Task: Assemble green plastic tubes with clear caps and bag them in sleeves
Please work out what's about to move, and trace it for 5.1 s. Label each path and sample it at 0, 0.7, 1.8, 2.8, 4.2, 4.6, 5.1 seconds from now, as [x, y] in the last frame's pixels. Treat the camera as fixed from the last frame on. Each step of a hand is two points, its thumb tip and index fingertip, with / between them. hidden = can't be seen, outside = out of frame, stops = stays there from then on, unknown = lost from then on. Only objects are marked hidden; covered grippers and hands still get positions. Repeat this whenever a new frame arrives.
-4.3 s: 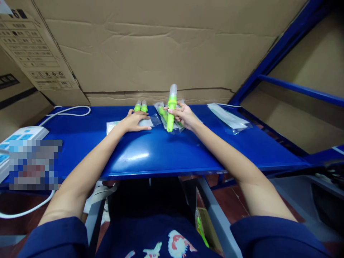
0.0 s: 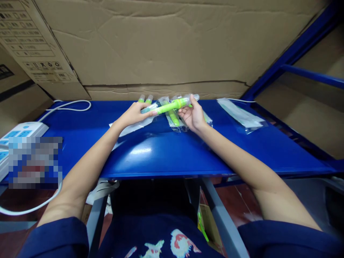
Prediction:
green tube with clear cap: [174, 105] [168, 108] [157, 113] [144, 120] [143, 122] [148, 119] [165, 118]
clear plastic sleeve with white card: [134, 125] [137, 127] [138, 124] [140, 123] [140, 125] [144, 122] [163, 122]
left hand: [158, 114]/[150, 116] [160, 117]/[155, 117] [159, 117]/[155, 115] [159, 116]/[155, 117] [164, 112]/[161, 115] [165, 110]/[162, 114] [168, 114]/[164, 113]
right hand: [191, 87]/[182, 98] [183, 92]/[177, 103] [170, 111]/[170, 104] [167, 115]/[165, 109] [163, 115]/[164, 113] [164, 114]/[165, 110] [181, 100]/[183, 102]

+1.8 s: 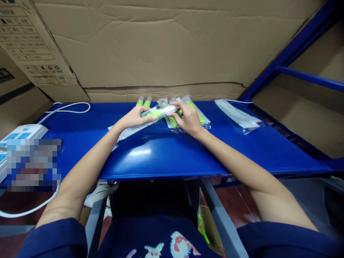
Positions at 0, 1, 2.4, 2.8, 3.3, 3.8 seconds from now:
green tube with clear cap: [156, 115] [142, 121] [142, 123] [147, 120] [164, 120] [166, 138]
clear plastic sleeve with white card: [137, 125] [139, 125] [139, 126] [143, 124] [162, 124] [168, 144]
left hand: [157, 118]/[154, 117] [157, 117]/[154, 118] [163, 114]/[160, 117] [163, 112]/[160, 116] [167, 116]/[163, 115] [167, 114]/[161, 118]
right hand: [168, 112]/[169, 105] [165, 116]/[164, 111] [162, 116]/[163, 114] [162, 116]/[164, 112] [179, 101]/[181, 103] [164, 116]/[167, 108]

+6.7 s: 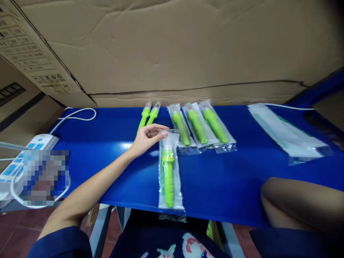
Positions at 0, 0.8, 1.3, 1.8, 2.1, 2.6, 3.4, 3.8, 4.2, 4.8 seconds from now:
green tube with clear cap: [169, 171] [169, 172] [168, 156] [159, 153] [161, 154] [163, 154] [165, 157] [166, 158] [164, 158] [165, 154]
clear plastic sleeve with white card: [170, 174] [169, 177] [169, 162] [158, 158] [161, 159] [163, 160] [166, 163] [166, 165] [164, 165] [166, 160]
left hand: [169, 135]/[169, 130] [175, 136]/[175, 132] [169, 126]/[169, 123] [162, 125]/[162, 121] [161, 128]/[163, 123] [161, 125]/[154, 124] [167, 132]/[161, 134] [165, 131]/[155, 137] [163, 130]/[154, 137] [156, 126]/[156, 123]

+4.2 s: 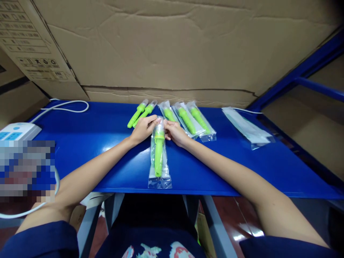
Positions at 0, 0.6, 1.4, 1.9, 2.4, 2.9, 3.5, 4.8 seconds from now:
green tube with clear cap: [159, 149] [160, 146] [161, 119] stops
clear plastic sleeve with white card: [159, 153] [161, 150] [162, 121] stops
green tube with clear cap: [146, 112] [146, 112] [147, 112] [153, 118] [153, 118] [148, 119] [146, 119] [196, 93]
clear plastic sleeve with white card: [247, 127] [247, 127] [247, 127] [247, 127] [243, 124] [240, 103] [172, 126] [180, 127]
left hand: [160, 120]/[151, 127] [152, 119]/[152, 116] [144, 116]/[144, 118] [143, 117]/[139, 114] [147, 120]/[145, 118] [150, 119]/[148, 117] [147, 120]/[142, 128] [166, 139]/[165, 123]
right hand: [157, 118]/[162, 128] [156, 133]/[156, 130] [151, 136]/[153, 122] [192, 105]/[192, 102] [229, 121]/[239, 120] [241, 104]/[238, 97] [173, 130]/[173, 117] [192, 107]/[197, 94]

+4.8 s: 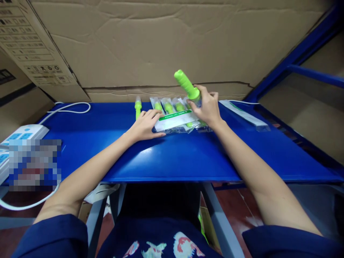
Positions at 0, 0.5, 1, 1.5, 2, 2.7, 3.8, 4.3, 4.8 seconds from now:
green tube with clear cap: [189, 87] [200, 77] [172, 99] [163, 115] [163, 117] [161, 114] [147, 108] [147, 111] [147, 107]
clear plastic sleeve with white card: [175, 120] [174, 114] [145, 78] [124, 84] [123, 91] [132, 98] [131, 103] [137, 106] [147, 107]
left hand: [164, 133]/[162, 118] [153, 122]/[157, 117] [145, 103]/[143, 106] [138, 94]/[135, 101] [134, 93]/[135, 101] [149, 103]/[147, 107] [146, 101]/[146, 109] [155, 108]/[155, 112] [168, 124]/[164, 124]
right hand: [187, 101]/[191, 88] [192, 97]/[200, 76] [175, 116]/[172, 96] [171, 124]/[164, 111] [171, 126]/[163, 113] [168, 124]/[165, 109] [169, 118]/[164, 113] [165, 123]/[163, 117] [161, 129]/[162, 114]

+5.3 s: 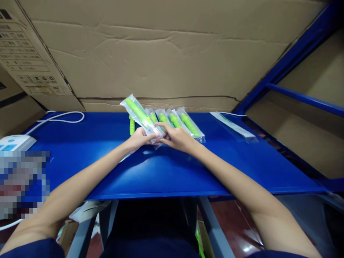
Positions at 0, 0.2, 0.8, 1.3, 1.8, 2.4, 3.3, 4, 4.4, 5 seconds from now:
green tube with clear cap: [142, 117] [138, 118] [144, 113] [146, 116] [147, 117] [147, 118] [147, 120] [151, 119] [149, 118] [148, 119]
clear plastic sleeve with white card: [141, 118] [139, 120] [144, 116] [145, 119] [147, 119] [147, 120] [147, 123] [151, 121] [149, 120] [148, 121]
left hand: [162, 135]/[160, 132] [155, 126]/[156, 127] [160, 131]/[157, 132] [160, 130]/[157, 131] [163, 136]/[161, 133] [163, 134]/[162, 134] [166, 137]/[167, 138] [163, 134]/[165, 138] [161, 131]/[164, 136] [160, 128]/[162, 138]
right hand: [157, 140]/[154, 125] [157, 143]/[155, 127] [161, 133]/[160, 136] [158, 137]/[157, 141] [156, 138]/[160, 140] [155, 137]/[161, 132] [156, 135]/[163, 130] [161, 130]/[169, 139] [161, 139]/[165, 139] [161, 130]/[167, 138]

